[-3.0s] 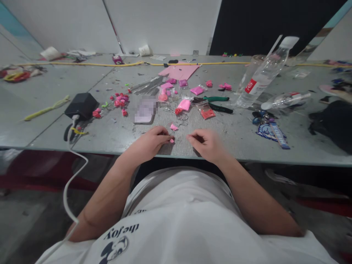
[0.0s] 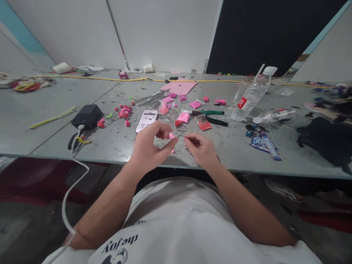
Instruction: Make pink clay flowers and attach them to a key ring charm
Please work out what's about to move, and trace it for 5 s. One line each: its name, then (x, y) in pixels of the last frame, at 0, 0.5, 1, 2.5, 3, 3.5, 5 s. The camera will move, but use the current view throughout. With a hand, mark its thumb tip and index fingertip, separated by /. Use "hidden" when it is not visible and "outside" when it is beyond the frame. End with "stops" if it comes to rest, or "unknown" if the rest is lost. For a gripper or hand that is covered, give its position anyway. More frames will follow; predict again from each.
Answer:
smartphone: (146, 121) (146, 121) (146, 121) (146, 121) (146, 121) (150, 117) (152, 112)
right hand: (185, 139)/(183, 139) (187, 140)/(185, 139) (185, 138)/(187, 139) (183, 141)/(183, 142) (182, 142)/(182, 145) (181, 141)/(183, 145) (161, 109)/(167, 112)

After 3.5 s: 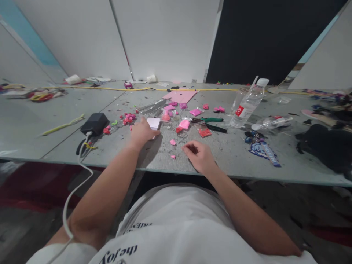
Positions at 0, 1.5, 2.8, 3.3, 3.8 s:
left hand: (159, 134)/(147, 121) (151, 111)/(154, 113) (152, 111)/(153, 111) (149, 109)/(153, 110) (149, 109)/(152, 113)
right hand: (182, 147)/(184, 151) (164, 117)/(169, 120) (169, 116)/(172, 121) (169, 115)/(174, 124) (169, 114)/(174, 124)

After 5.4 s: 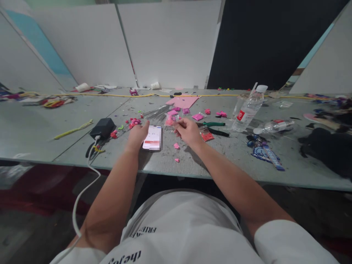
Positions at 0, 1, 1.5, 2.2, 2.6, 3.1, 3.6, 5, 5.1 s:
left hand: (151, 123)/(144, 131) (192, 124)/(189, 130) (188, 128)/(188, 131) (189, 125)/(187, 129) (191, 125)/(187, 129) (190, 124)/(187, 128) (189, 124)/(186, 128) (184, 133)/(182, 134) (181, 138)/(179, 137)
right hand: (171, 121)/(175, 126) (194, 113)/(198, 114) (193, 115)/(197, 118) (187, 122)/(192, 121) (188, 122)/(191, 120) (188, 123)/(189, 121) (187, 123)/(188, 123) (196, 118)/(200, 122) (195, 117)/(200, 122)

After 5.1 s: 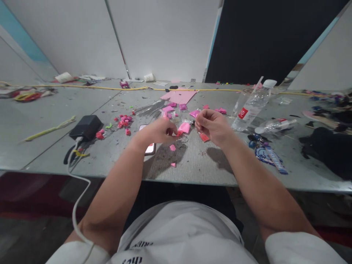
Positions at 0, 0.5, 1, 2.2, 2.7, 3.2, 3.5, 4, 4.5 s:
small pink clay rose: (173, 164) (174, 164) (179, 156) (184, 158) (185, 166) (185, 169) (185, 171) (183, 165) (178, 168)
left hand: (178, 139)/(176, 138) (174, 166)/(177, 167) (179, 159)/(184, 153) (181, 164)/(183, 159) (185, 172)/(186, 168) (183, 175)/(188, 169) (184, 175)/(190, 171) (184, 172)/(187, 169) (177, 168)/(179, 164)
right hand: (196, 117)/(201, 123) (189, 122)/(196, 131) (193, 157)/(191, 161) (184, 164)/(185, 164) (182, 173)/(189, 172) (183, 175)/(191, 174) (183, 179)/(192, 173) (189, 170)/(193, 169) (174, 147)/(179, 153)

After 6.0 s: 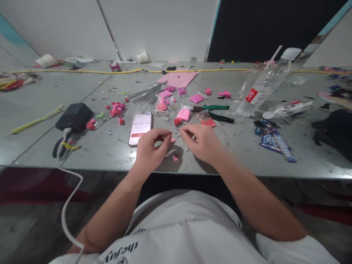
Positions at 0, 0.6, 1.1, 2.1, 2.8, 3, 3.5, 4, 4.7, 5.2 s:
left hand: (172, 137)/(172, 135) (177, 141)/(179, 141) (176, 145)/(176, 148) (176, 153)/(177, 154) (178, 160)/(180, 151) (177, 156)/(176, 153) (179, 155)/(176, 153) (180, 159)/(177, 155) (180, 167)/(180, 162) (183, 165)/(183, 164)
right hand: (183, 133)/(180, 139) (180, 138)/(177, 141) (176, 147)/(170, 149) (180, 139)/(188, 141) (202, 137)/(199, 150) (198, 148)/(193, 155) (180, 159)/(181, 154) (179, 158)/(177, 154) (179, 166)/(184, 160) (177, 170)/(185, 164)

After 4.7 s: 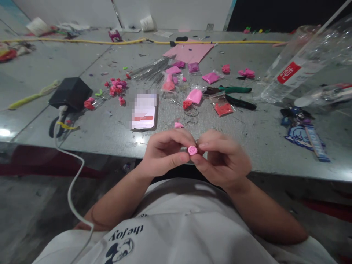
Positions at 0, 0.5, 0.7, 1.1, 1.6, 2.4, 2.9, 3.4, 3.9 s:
small pink clay rose: (193, 150) (192, 154) (193, 149) (189, 132) (191, 133) (191, 134) (190, 133) (191, 133) (206, 127)
left hand: (191, 160)/(189, 153) (193, 158)/(194, 156) (192, 153)/(193, 147) (190, 137)/(190, 130) (185, 135)/(192, 131) (192, 137)/(189, 129) (192, 136)/(188, 126) (190, 135)/(188, 126) (185, 129)/(186, 125)
right hand: (188, 158)/(197, 153) (186, 163)/(198, 157) (189, 156)/(197, 152) (192, 142)/(193, 140) (194, 137)/(192, 137) (194, 139)/(192, 137) (194, 138)/(189, 134) (192, 138)/(191, 133) (207, 129)/(205, 122)

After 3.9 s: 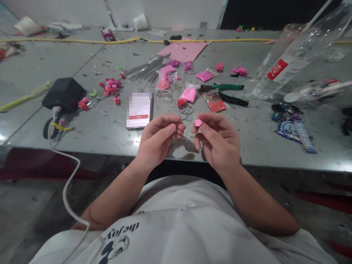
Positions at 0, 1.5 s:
small pink clay rose: (198, 123) (178, 127)
right hand: (199, 126)/(197, 119) (191, 134)/(183, 127)

